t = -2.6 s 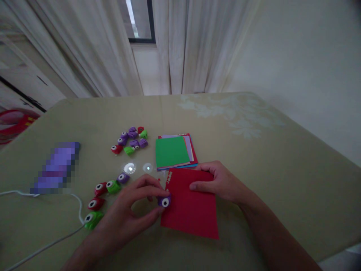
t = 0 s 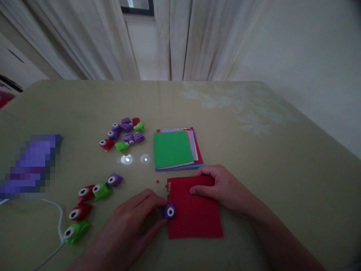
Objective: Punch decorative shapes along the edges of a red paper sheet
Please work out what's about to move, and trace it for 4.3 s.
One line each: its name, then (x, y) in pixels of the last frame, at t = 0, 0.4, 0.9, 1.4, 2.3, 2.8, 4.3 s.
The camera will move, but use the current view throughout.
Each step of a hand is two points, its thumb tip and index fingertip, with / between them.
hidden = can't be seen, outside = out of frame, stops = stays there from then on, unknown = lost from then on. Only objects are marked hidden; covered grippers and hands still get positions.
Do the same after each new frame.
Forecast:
red paper sheet: (194, 207) (193, 207) (194, 206) (193, 207) (193, 207) (193, 208) (192, 217)
purple craft punch: (169, 212) (169, 212) (169, 211) (169, 212) (170, 212) (169, 212) (164, 222)
right hand: (189, 192)/(193, 187) (189, 192)/(194, 187) (189, 192)/(193, 187) (188, 192)/(188, 178) (186, 195)/(184, 180) (182, 191)/(187, 185) (170, 212)/(184, 217)

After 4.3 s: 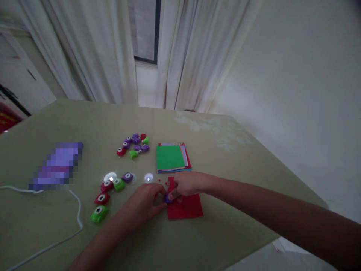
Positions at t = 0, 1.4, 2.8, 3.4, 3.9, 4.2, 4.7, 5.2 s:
red paper sheet: (184, 202) (182, 198) (181, 170) (187, 174) (181, 171) (181, 172) (190, 165) (192, 197)
purple craft punch: (168, 199) (146, 187) (147, 179) (147, 179) (147, 179) (147, 179) (147, 179) (127, 178)
left hand: (163, 201)/(166, 201) (149, 191)/(149, 188) (169, 183)/(168, 186) (180, 196)/(175, 181) (172, 188)/(159, 169) (173, 189)/(158, 169) (159, 182)/(155, 165) (132, 172)/(129, 170)
right hand: (169, 200)/(179, 202) (173, 210)/(173, 184) (185, 173)/(185, 166) (188, 177)/(185, 174) (190, 174)/(186, 171) (189, 175)/(186, 171) (197, 168)/(194, 166) (198, 198)/(196, 203)

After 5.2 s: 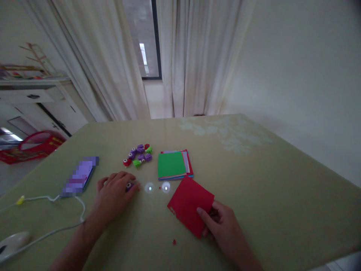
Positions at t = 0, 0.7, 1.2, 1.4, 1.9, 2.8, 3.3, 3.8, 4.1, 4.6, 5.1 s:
red paper sheet: (191, 205) (196, 204) (205, 198) (202, 193) (175, 169) (183, 196) (183, 196) (187, 185) stops
green craft punch: (137, 163) (137, 163) (143, 167) (158, 192) (150, 183) (166, 207) (167, 208) (167, 200) stops
left hand: (135, 180)/(134, 179) (130, 159)/(130, 157) (146, 170)/(149, 164) (160, 193)/(164, 186) (151, 184)/(153, 178) (163, 210)/(170, 204) (164, 213)/(169, 207) (164, 205)/(167, 199) stops
right hand: (196, 207)/(198, 213) (200, 210)/(201, 210) (204, 210)/(208, 209) (198, 205)/(201, 205) (172, 180)/(176, 178) (187, 195)/(189, 201) (190, 188)/(193, 191) (194, 180)/(197, 184) stops

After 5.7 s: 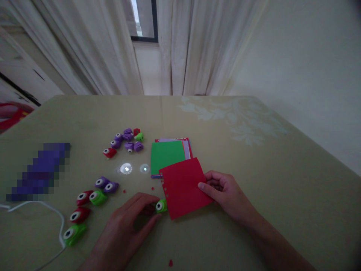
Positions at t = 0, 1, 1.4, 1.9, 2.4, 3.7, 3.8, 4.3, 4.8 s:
right hand: (196, 184)/(198, 186) (195, 183)/(197, 185) (192, 188)/(196, 189) (192, 190)/(195, 195) (193, 190)/(195, 196) (192, 190)/(194, 197) (192, 190)/(194, 197) (192, 189)/(196, 197) (196, 189)/(197, 188)

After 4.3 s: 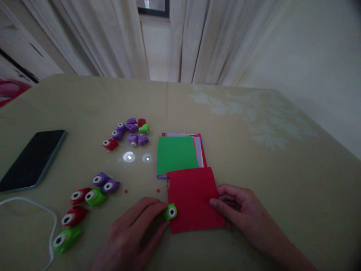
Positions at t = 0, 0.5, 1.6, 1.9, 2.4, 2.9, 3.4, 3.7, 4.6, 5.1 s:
red paper sheet: (195, 199) (194, 199) (189, 193) (189, 193) (189, 193) (189, 193) (188, 199) stops
green craft punch: (171, 212) (171, 213) (166, 219) (166, 217) (166, 220) (170, 216) (153, 208) (139, 198) (123, 195) (123, 195)
red craft punch: (110, 145) (110, 145) (110, 145) (110, 145) (110, 145) (110, 145) (110, 145) (110, 145) (110, 145) (125, 156)
left hand: (165, 221)/(170, 208) (165, 218)/(170, 209) (165, 215)/(171, 212) (163, 216)/(171, 214) (162, 217)/(170, 215) (165, 216)/(171, 211) (148, 211)/(161, 192) (134, 203)/(142, 189) (169, 228)/(173, 227) (110, 149)/(115, 144)
right hand: (206, 198)/(208, 205) (209, 197)/(209, 193) (177, 229)/(171, 215) (174, 228)/(176, 223) (170, 229)/(176, 221) (183, 214)/(176, 200) (182, 221)/(178, 194) (182, 222)/(179, 194) (182, 219)/(180, 193) (188, 206)/(189, 184)

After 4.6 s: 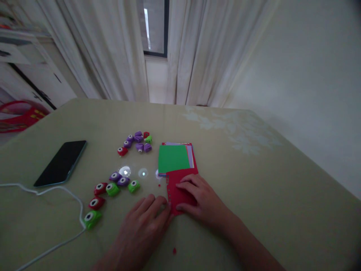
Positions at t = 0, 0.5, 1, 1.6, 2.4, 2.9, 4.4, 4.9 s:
red paper sheet: (183, 191) (183, 190) (186, 188) (189, 194) (191, 189) (189, 188) (186, 192) (184, 194)
red craft punch: (122, 151) (135, 158) (151, 167) (162, 207) (159, 203) (155, 209) (161, 205) (163, 206)
left hand: (168, 213)/(171, 214) (125, 153)/(127, 151) (147, 174)/(154, 166) (159, 212)/(165, 206) (158, 201)/(162, 205) (145, 215)/(162, 200) (158, 210)/(164, 204) (156, 209)/(164, 204)
right hand: (177, 207)/(176, 187) (182, 195)/(183, 179) (193, 183)/(198, 167) (196, 183)/(201, 183) (198, 179)/(194, 174) (196, 179)/(193, 175) (193, 183)/(191, 180) (190, 186)/(191, 186)

